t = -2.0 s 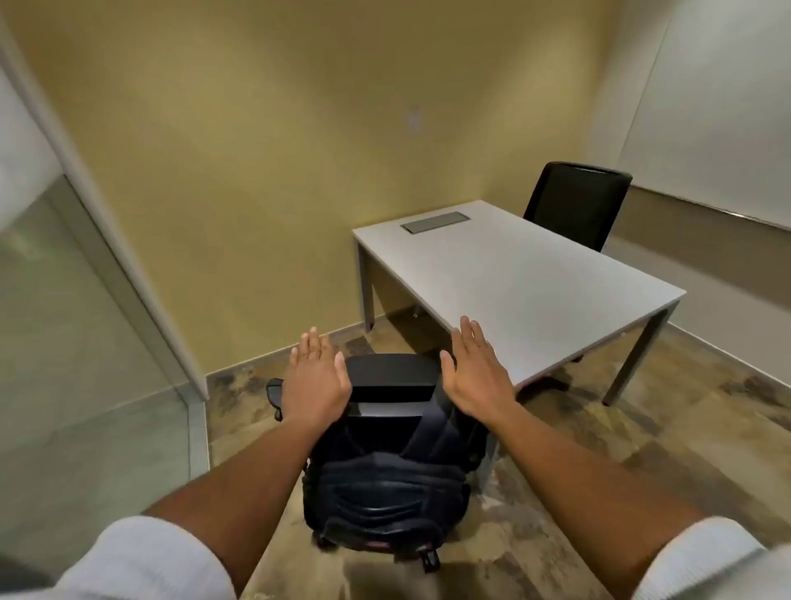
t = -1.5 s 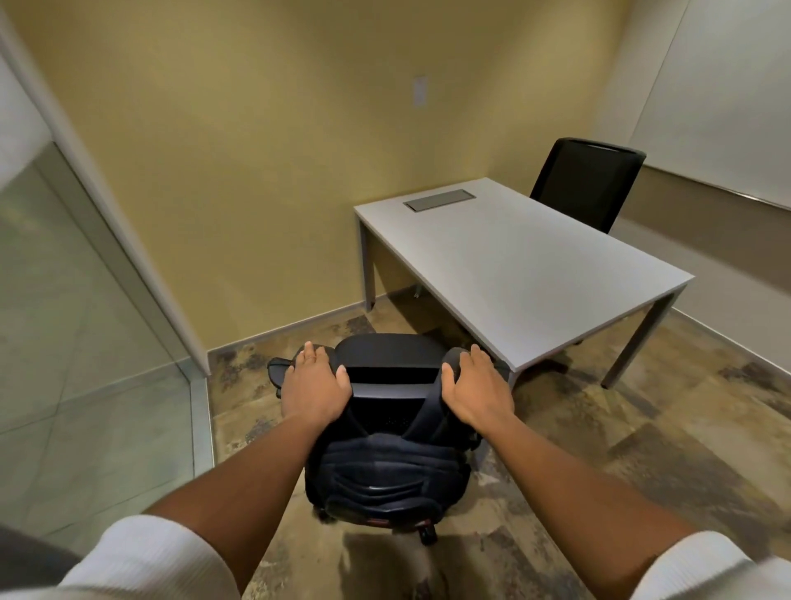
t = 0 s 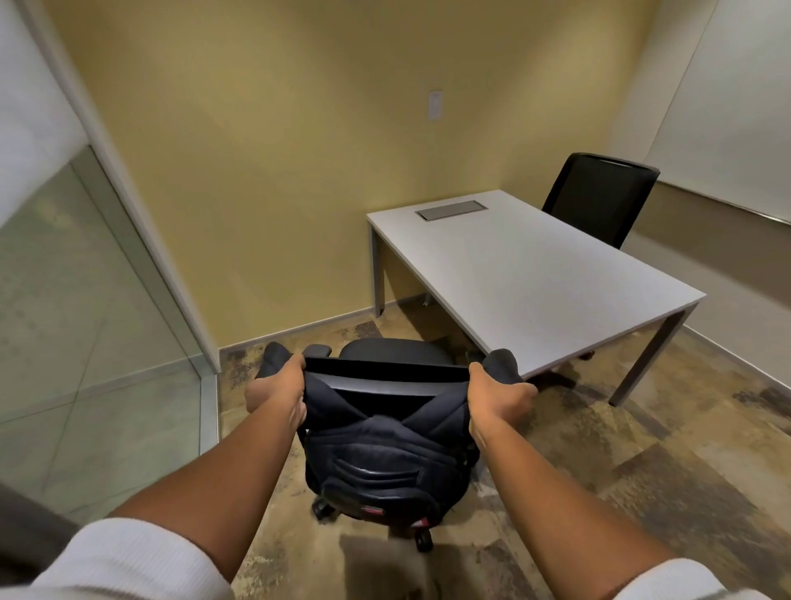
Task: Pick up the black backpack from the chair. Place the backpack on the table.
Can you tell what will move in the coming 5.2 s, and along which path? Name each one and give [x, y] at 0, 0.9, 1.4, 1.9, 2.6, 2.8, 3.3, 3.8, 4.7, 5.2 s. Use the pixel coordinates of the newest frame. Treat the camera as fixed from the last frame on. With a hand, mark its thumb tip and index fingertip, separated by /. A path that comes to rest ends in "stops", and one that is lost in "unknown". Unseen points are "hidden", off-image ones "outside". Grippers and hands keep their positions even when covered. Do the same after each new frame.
black backpack with red logo: [387, 464] [413, 579] outside outside outside outside [63, 355] [197, 193] [239, 158] [268, 149]
left hand: [308, 354]/[286, 378] [329, 418]/[300, 436] [215, 473]/[243, 497] [49, 485]/[80, 531] outside outside outside outside/[42, 20] [206, 83]/[218, 103] [247, 90]/[254, 107]
right hand: [473, 362]/[513, 383] [462, 416]/[481, 420] [390, 345]/[401, 335] [336, 249]/[347, 256] [392, 267]/[387, 356] [373, 171]/[357, 270] outside/[308, 55] outside/[296, 43] [316, 91]/[311, 114] [333, 96]/[327, 114]

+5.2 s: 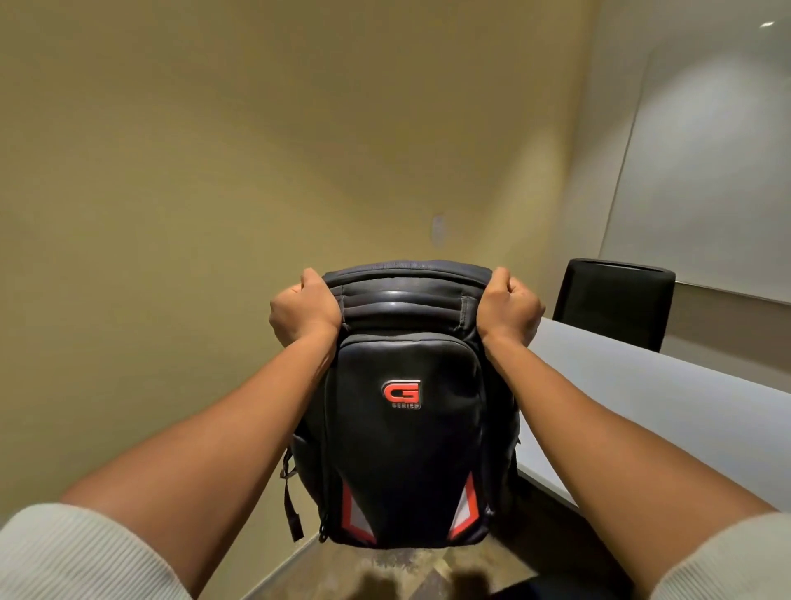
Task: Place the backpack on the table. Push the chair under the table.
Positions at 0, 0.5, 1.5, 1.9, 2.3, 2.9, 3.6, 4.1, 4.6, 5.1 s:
black backpack with red logo: [403, 408] [412, 361] [433, 314] [444, 313] [443, 306] [445, 312] [446, 307] stops
left hand: [303, 277]/[321, 308] [349, 254]/[359, 269] [391, 240]/[393, 246] [407, 247]/[413, 251] [415, 251]/[422, 255] [420, 261]/[430, 266] [416, 264]/[423, 271] [421, 266]/[422, 281] [438, 289]/[441, 293] [460, 317]/[459, 313]
right hand: [502, 276]/[496, 308] [477, 261]/[464, 278] [475, 237]/[465, 244] [476, 240]/[470, 245] [471, 241]/[470, 245] [474, 252]/[469, 256] [460, 255]/[460, 262] [456, 271]/[470, 266] [480, 299]/[494, 290] [514, 335]/[528, 321]

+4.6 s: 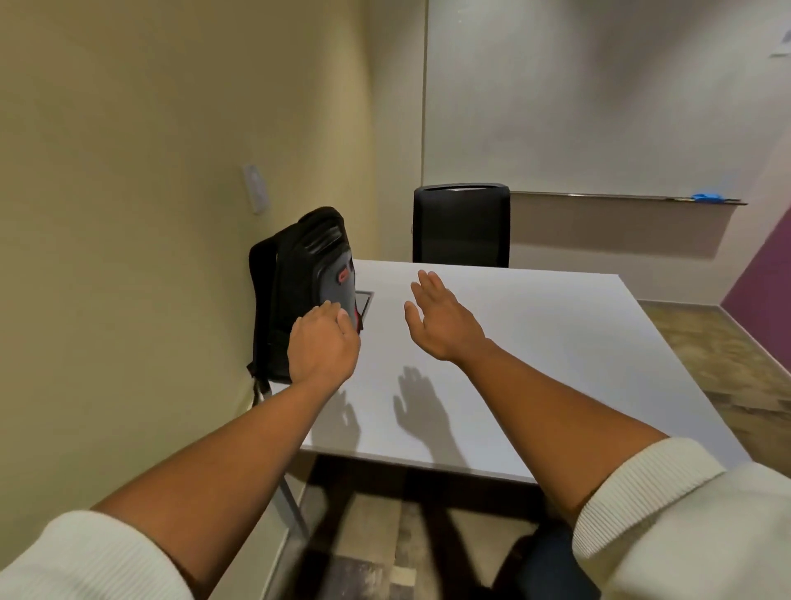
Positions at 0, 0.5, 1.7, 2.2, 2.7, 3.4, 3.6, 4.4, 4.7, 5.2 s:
black office chair with armrests: [544, 569] [544, 569] [544, 569] [544, 569] [544, 569] [544, 569] [544, 569] outside outside outside
left hand: [336, 312]/[337, 312] [430, 379]/[411, 359] outside outside outside outside outside outside outside outside
right hand: [408, 304]/[416, 278] [526, 374]/[521, 335] outside outside outside outside outside outside outside outside

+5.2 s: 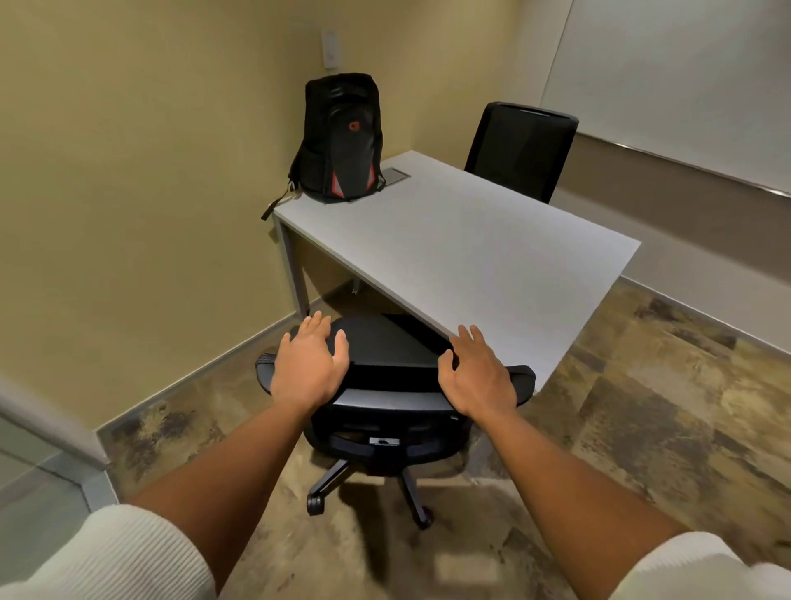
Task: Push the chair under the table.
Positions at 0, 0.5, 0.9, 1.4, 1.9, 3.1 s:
black office chair with armrests: [389, 402] [392, 378] [390, 362] [383, 337] [383, 327] [382, 314]
left hand: [341, 332]/[327, 317] [335, 287]/[329, 274] [330, 256]/[328, 246] [330, 221]/[329, 212] [332, 205]/[334, 199] [336, 188]/[342, 184]
right hand: [449, 351]/[452, 340] [427, 312]/[440, 298] [410, 288]/[427, 280] [390, 255]/[411, 253] [384, 237]/[407, 238] [376, 221]/[399, 223]

